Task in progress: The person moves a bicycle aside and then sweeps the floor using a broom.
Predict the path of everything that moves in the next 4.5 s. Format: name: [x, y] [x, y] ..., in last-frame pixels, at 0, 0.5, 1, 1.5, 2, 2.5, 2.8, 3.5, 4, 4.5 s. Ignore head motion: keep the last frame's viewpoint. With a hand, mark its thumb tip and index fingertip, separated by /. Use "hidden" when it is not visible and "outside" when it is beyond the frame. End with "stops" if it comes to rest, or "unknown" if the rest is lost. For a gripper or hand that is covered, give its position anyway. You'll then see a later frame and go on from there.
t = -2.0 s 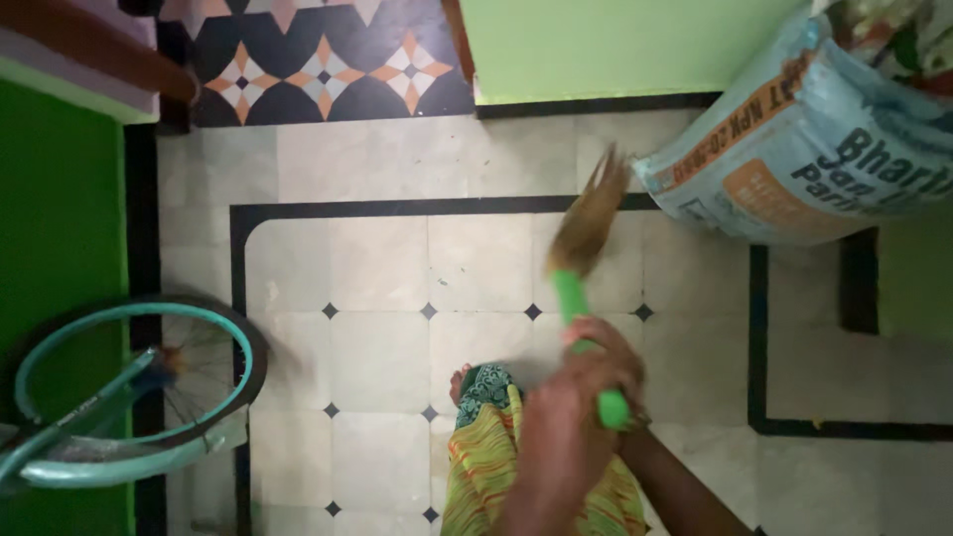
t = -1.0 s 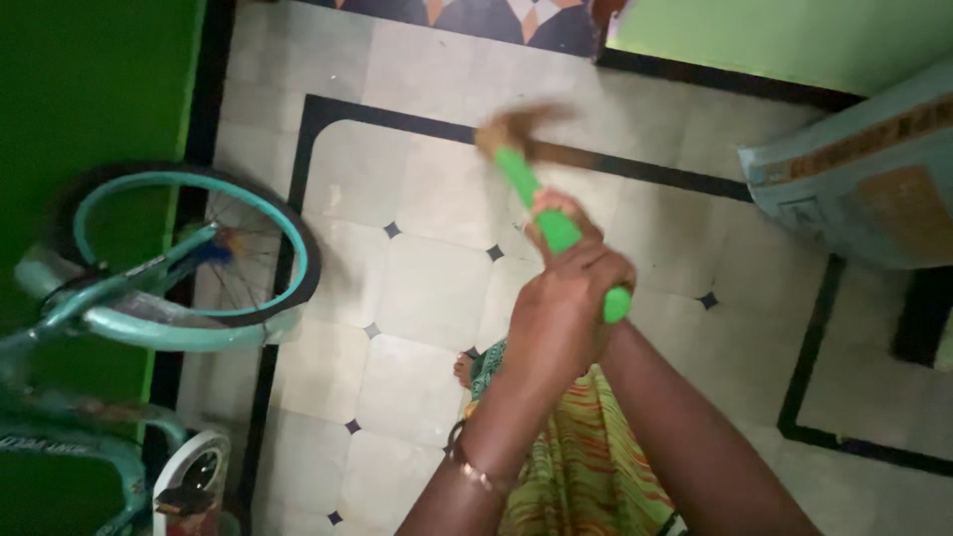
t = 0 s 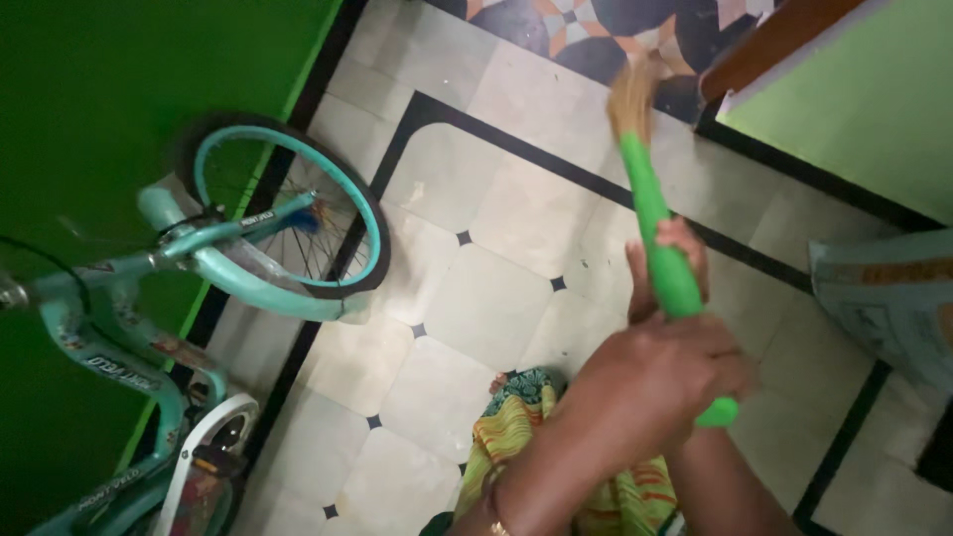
grass broom with green handle: [642, 174] [600, 63] [577, 132] [526, 143] [573, 39] [478, 86] [420, 70] [352, 29] outside outside
left hand: [701, 388]/[731, 382] [686, 214]/[717, 206] [697, 188]/[724, 156] [764, 258]/[786, 238] [702, 177]/[731, 148] [603, 143]/[623, 118] [602, 174]/[608, 136] [470, 51]/[480, 12] outside outside
right hand: [631, 249]/[656, 243] [591, 146]/[618, 128] [592, 184]/[599, 155] [574, 220]/[587, 195] [585, 126]/[603, 104] [513, 124]/[525, 96] [478, 148]/[485, 123] [409, 77]/[409, 42] outside outside

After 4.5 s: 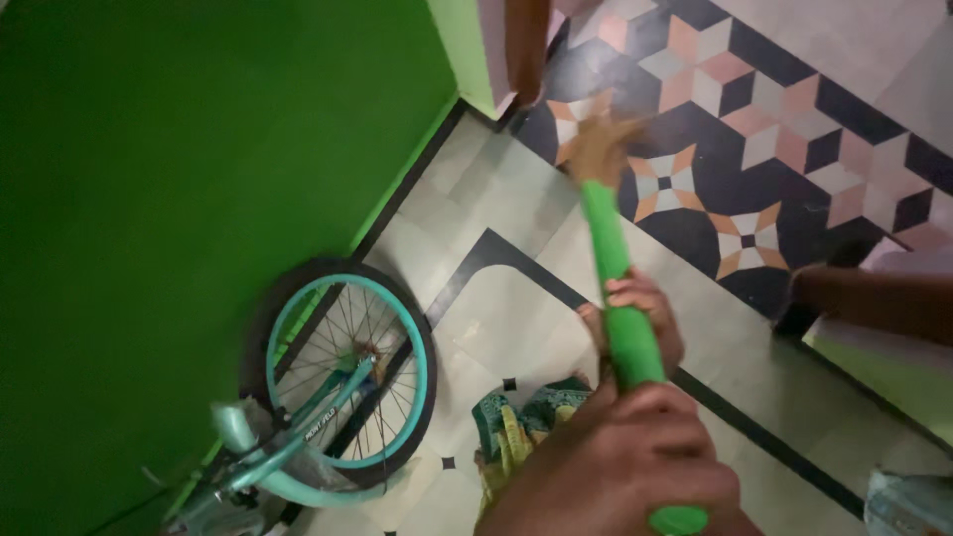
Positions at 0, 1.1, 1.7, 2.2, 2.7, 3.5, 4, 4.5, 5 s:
grass broom with green handle: [605, 229] [553, 99] [635, 124] [654, 209] [686, 189] [804, 265] [820, 156] [825, 155] [756, 274]
left hand: [670, 523]/[703, 510] [548, 251]/[566, 233] [613, 221]/[629, 205] [665, 311]/[685, 305] [726, 339]/[754, 324] [826, 416]/[819, 413] [789, 316]/[813, 301] [773, 295]/[799, 290] [723, 330]/[757, 328]
right hand: [583, 301]/[608, 299] [527, 166]/[543, 152] [619, 179]/[624, 167] [632, 262]/[642, 246] [661, 259]/[672, 246] [726, 336]/[762, 339] [747, 221]/[776, 218] [753, 218]/[779, 211] [702, 296]/[721, 291]

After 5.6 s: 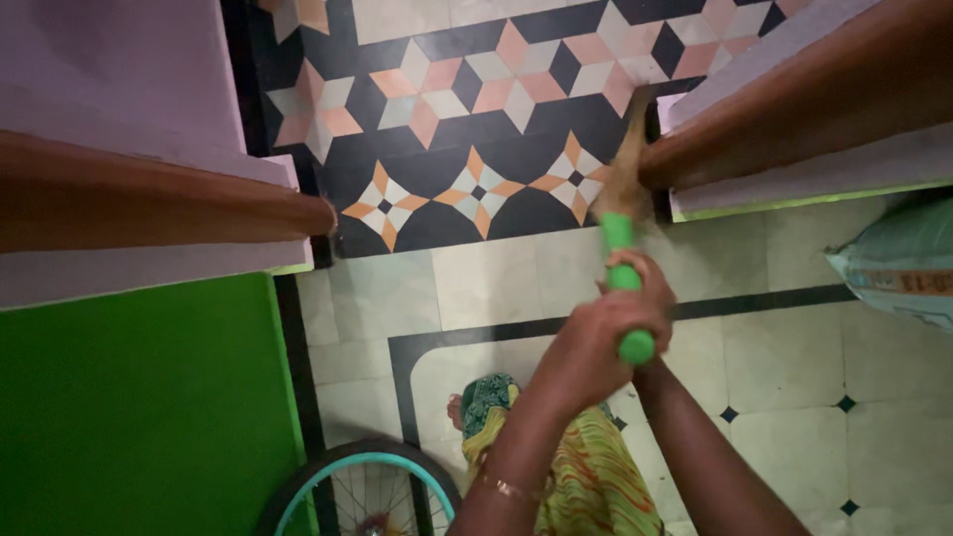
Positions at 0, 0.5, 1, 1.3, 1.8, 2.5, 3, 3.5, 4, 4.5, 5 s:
grass broom with green handle: [619, 238] [620, 226] [565, 145] [476, 200] [352, 189] [315, 173] [246, 71] [227, 27] outside outside outside
left hand: [641, 351]/[665, 343] [658, 386]/[686, 380] [668, 350]/[684, 352] [541, 286]/[555, 265] [489, 269]/[488, 244] [423, 185]/[424, 152] [380, 111]/[371, 72] [365, 84]/[353, 45] [364, 45]/outside [416, 14]/outside outside
right hand: [600, 274]/[615, 254] [600, 276]/[621, 261] [582, 227]/[599, 207] [503, 239]/[504, 209] [415, 220]/[415, 200] [382, 202]/[370, 180] [330, 138]/[325, 111] [318, 111]/[314, 82] [327, 51]/[328, 21] [370, 16]/outside [431, 41]/[437, 6]

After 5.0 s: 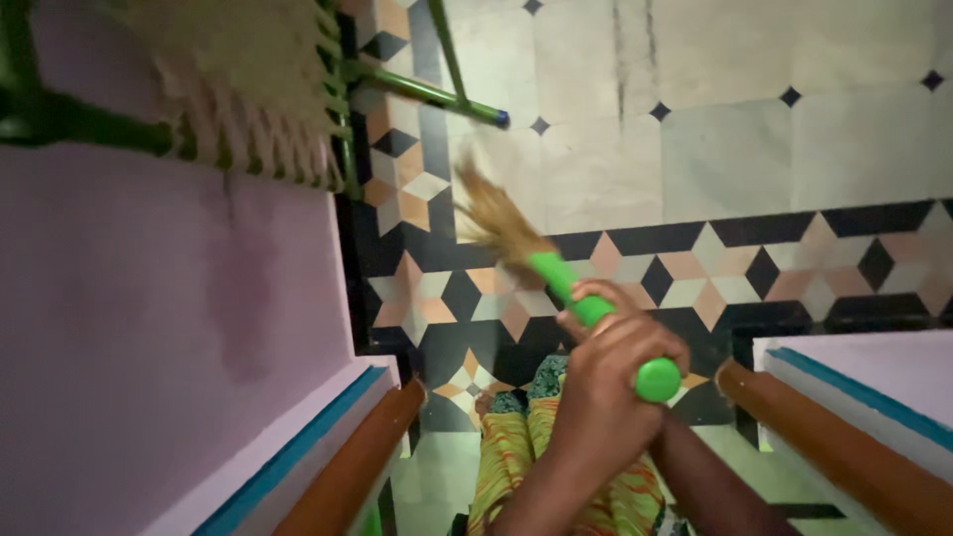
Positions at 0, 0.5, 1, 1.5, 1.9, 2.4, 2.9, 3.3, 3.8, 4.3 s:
grass broom with green handle: [555, 274] [728, 119] [793, 93] [724, 250] [794, 291] [826, 304] [823, 307] outside [822, 296] [738, 259]
left hand: [666, 374]/[682, 360] [913, 315]/[947, 300] [894, 312]/[947, 289] [682, 354]/[718, 347] [677, 465]/[719, 477] [724, 529]/outside [753, 518]/[808, 530] outside [731, 495]/[783, 508] [683, 388]/[720, 393]
right hand: [573, 317]/[581, 281] [696, 227]/[727, 208] [734, 188]/[774, 173] [666, 287]/[706, 286] [686, 336]/[731, 349] [710, 358]/[756, 368] [715, 340]/[762, 345] outside [717, 338]/[767, 347] [668, 291]/[701, 286]

